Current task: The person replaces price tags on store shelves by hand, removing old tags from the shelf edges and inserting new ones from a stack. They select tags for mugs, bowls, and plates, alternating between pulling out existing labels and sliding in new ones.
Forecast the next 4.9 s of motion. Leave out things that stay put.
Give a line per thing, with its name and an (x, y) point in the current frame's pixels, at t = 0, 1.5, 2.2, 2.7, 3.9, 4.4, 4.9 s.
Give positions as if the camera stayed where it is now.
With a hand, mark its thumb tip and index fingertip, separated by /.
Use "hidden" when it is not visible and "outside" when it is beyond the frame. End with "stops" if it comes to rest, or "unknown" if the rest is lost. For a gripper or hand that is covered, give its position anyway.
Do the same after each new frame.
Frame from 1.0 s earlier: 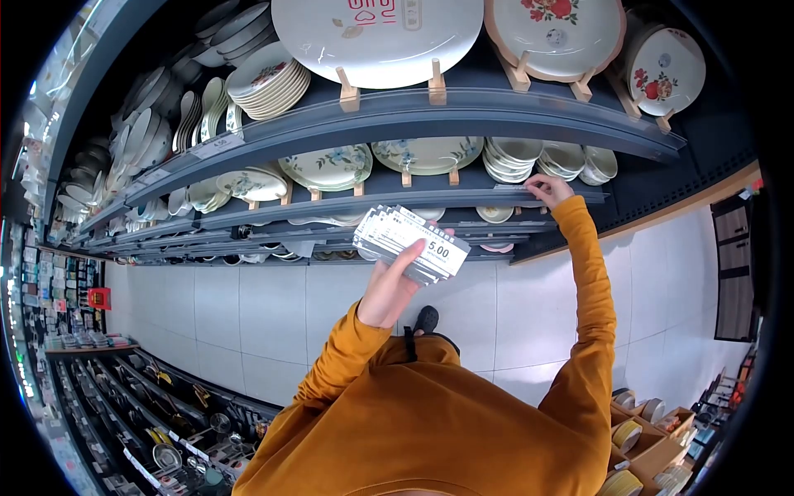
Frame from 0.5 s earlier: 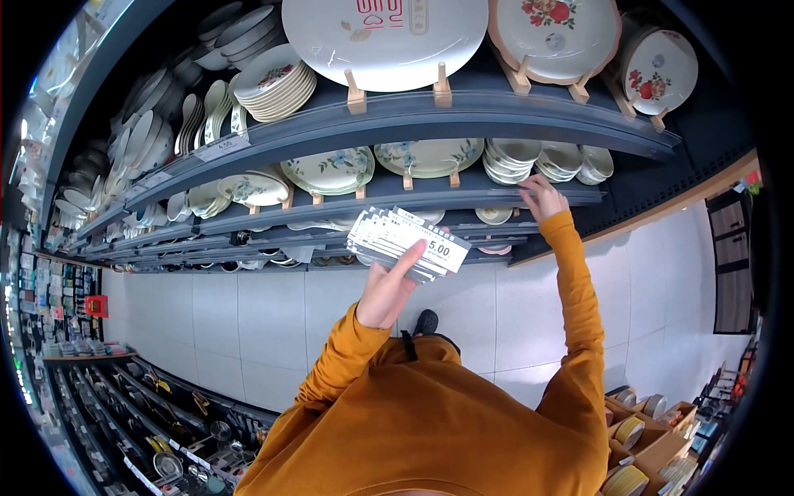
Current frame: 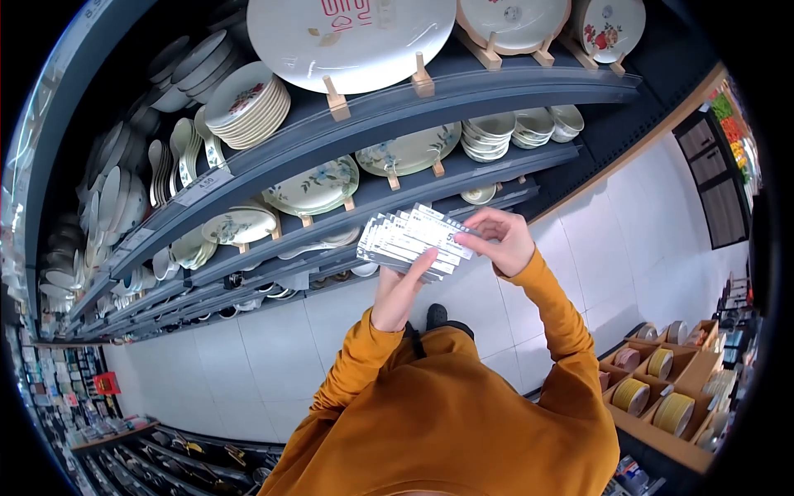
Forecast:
stack of white price tags: (409, 243) (554, 180) (554, 176) (549, 179) (267, 468) (210, 432) (159, 370)
white 5.00 price tag: (439, 231) (569, 146) (566, 147) (566, 148) hidden hidden hidden
white 21.50 price tag: hidden (562, 174) (561, 169) (558, 170) (264, 460) (206, 421) (157, 358)
left hand: (429, 251)/(428, 234) (566, 180)/(556, 171) (565, 174)/(556, 168) (561, 178)/(548, 169) (269, 469)/(262, 452) (211, 431)/(208, 417) (158, 369)/(159, 357)
right hand: (460, 243)/(464, 233) (583, 143)/(582, 142) (581, 144)/(580, 140) (580, 148)/(576, 142) (268, 455)/(264, 449) (210, 414)/(206, 408) (161, 346)/(162, 347)

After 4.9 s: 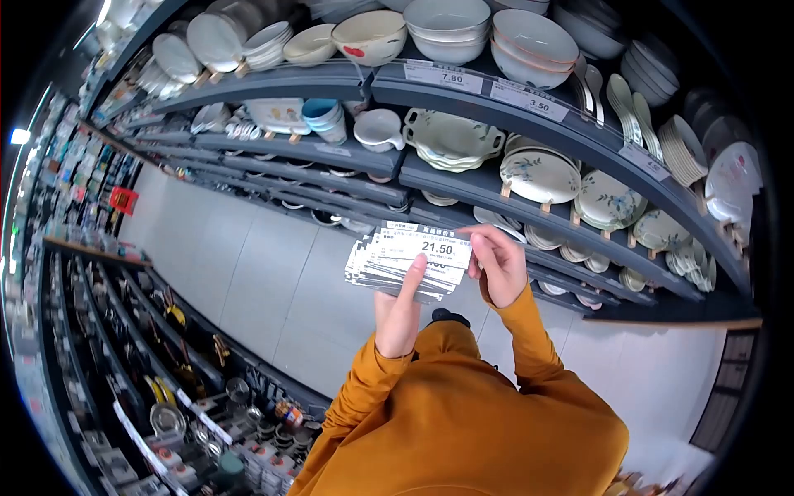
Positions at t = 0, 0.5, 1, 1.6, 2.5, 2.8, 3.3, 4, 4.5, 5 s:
stack of white price tags: (406, 262) (264, 261) (213, 282) (291, 317) (372, 363) (385, 365) (388, 361) (324, 341) (226, 338) (215, 349)
white 21.50 price tag: (424, 244) (281, 255) (224, 279) (426, 248) (526, 195) (526, 193) (530, 195) hidden hidden hidden
white 16.50 price tag: hidden (272, 270) (219, 290) (299, 320) (381, 364) (395, 366) (396, 362) (338, 339) (202, 306) (150, 324)
left hand: (418, 261)/(417, 243) (276, 264)/(286, 249) (214, 289)/(228, 274) (294, 323)/(310, 303) (377, 366)/(389, 352) (391, 369)/(404, 355) (391, 367)/(404, 354) (326, 347)/(337, 338) (224, 337)/(240, 331) (215, 352)/(228, 348)
right hand: (473, 239)/(455, 237) (311, 269)/(311, 260) (233, 300)/(242, 279) (437, 271)/(447, 259) (545, 204)/(544, 198) (544, 208)/(543, 203) (539, 213)/(539, 208) (348, 350)/(353, 351) (207, 319)/(210, 315) (152, 335)/(154, 329)

